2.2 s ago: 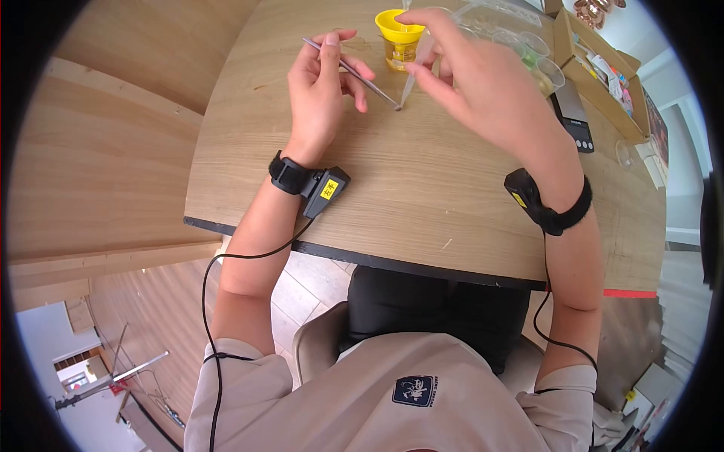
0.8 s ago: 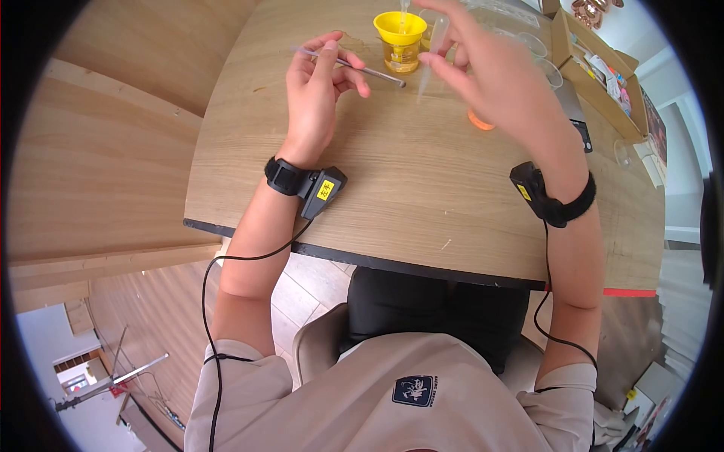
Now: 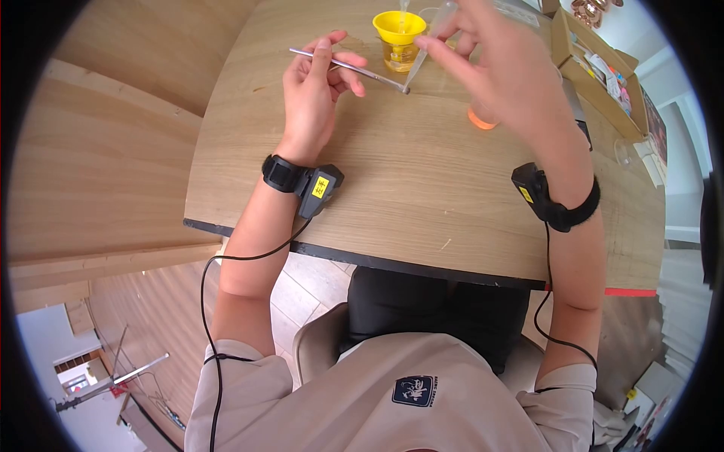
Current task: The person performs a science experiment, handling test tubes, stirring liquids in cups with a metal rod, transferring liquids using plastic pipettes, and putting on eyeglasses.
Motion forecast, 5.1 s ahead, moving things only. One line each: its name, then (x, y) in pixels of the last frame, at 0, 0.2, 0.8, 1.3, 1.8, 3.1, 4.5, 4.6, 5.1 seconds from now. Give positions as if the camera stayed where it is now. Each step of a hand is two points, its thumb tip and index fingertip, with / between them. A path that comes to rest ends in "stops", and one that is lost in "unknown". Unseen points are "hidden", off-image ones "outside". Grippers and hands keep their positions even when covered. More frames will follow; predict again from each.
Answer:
thin metal rod with dark tip: (350, 68) (350, 67) (351, 67) (348, 65) (339, 58) (332, 62) hidden hidden (331, 63)
clear plastic pipette: (427, 46) (425, 48) (434, 48) (446, 36) (459, 46) (453, 49) stops
left hand: (324, 41)/(345, 37) (324, 42)/(346, 38) (321, 47)/(343, 41) (314, 50)/(339, 44) (314, 53)/(328, 44) (312, 52)/(327, 45) unknown
right hand: (437, 45)/outside (434, 48)/(436, 3) (444, 54)/(436, 6) (459, 40)/(449, 0) (462, 51)/(482, 38) (465, 54)/(455, 45) stops

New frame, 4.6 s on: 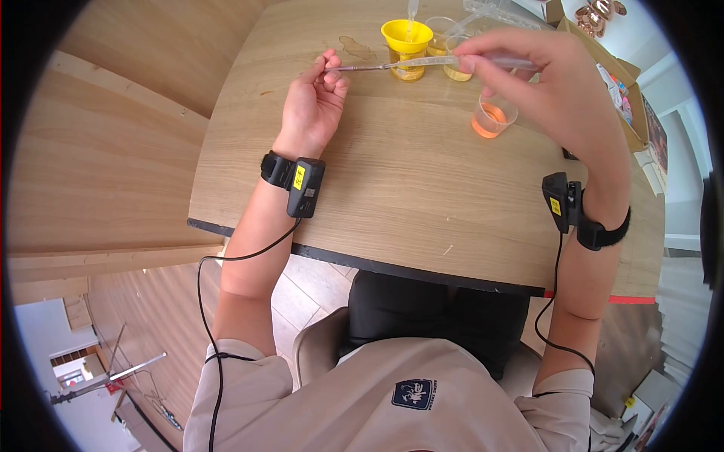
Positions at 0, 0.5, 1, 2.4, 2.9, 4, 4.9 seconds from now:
right hand: (474, 66)/(465, 56) (472, 66)/(463, 57) (471, 68)/(462, 60) (474, 79)/(481, 85) (478, 76)/(480, 70) (476, 74)/(472, 67) (474, 79)/(480, 79)

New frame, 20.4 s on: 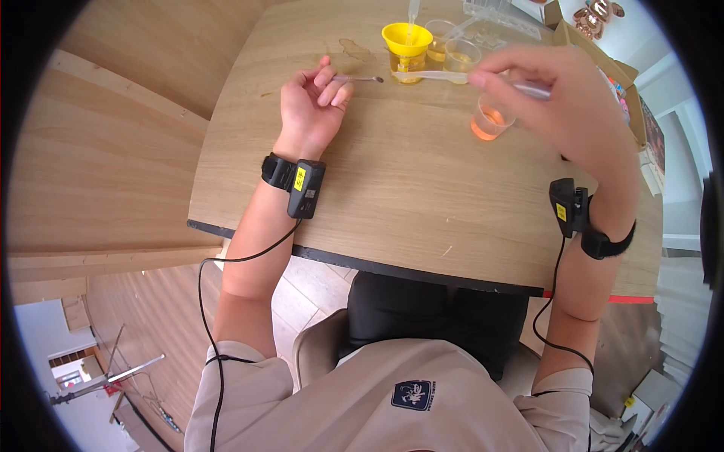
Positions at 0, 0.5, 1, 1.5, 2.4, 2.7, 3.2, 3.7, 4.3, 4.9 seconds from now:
thin metal rod with dark tip: (338, 78) (349, 64) (341, 61) (339, 54) (322, 57) (327, 57) (332, 53) (335, 46) (334, 52) (335, 53)
clear plastic pipette: (473, 78) (566, 76) (621, 67) (643, 127) (630, 111) (635, 114) (636, 113) (639, 117) (636, 115) hidden
left hand: (318, 73)/(327, 58) (320, 60)/(331, 50) (308, 52)/(324, 47) (309, 53)/(320, 43) (303, 50)/(313, 47) (305, 50)/(315, 47) (310, 51)/(317, 45) stops
right hand: (491, 86)/(493, 84) (576, 89)/(571, 78) (648, 90)/(635, 71) (671, 147)/(663, 144) (654, 136)/(648, 126) (654, 137)/(649, 129) (655, 136)/(649, 142) stops

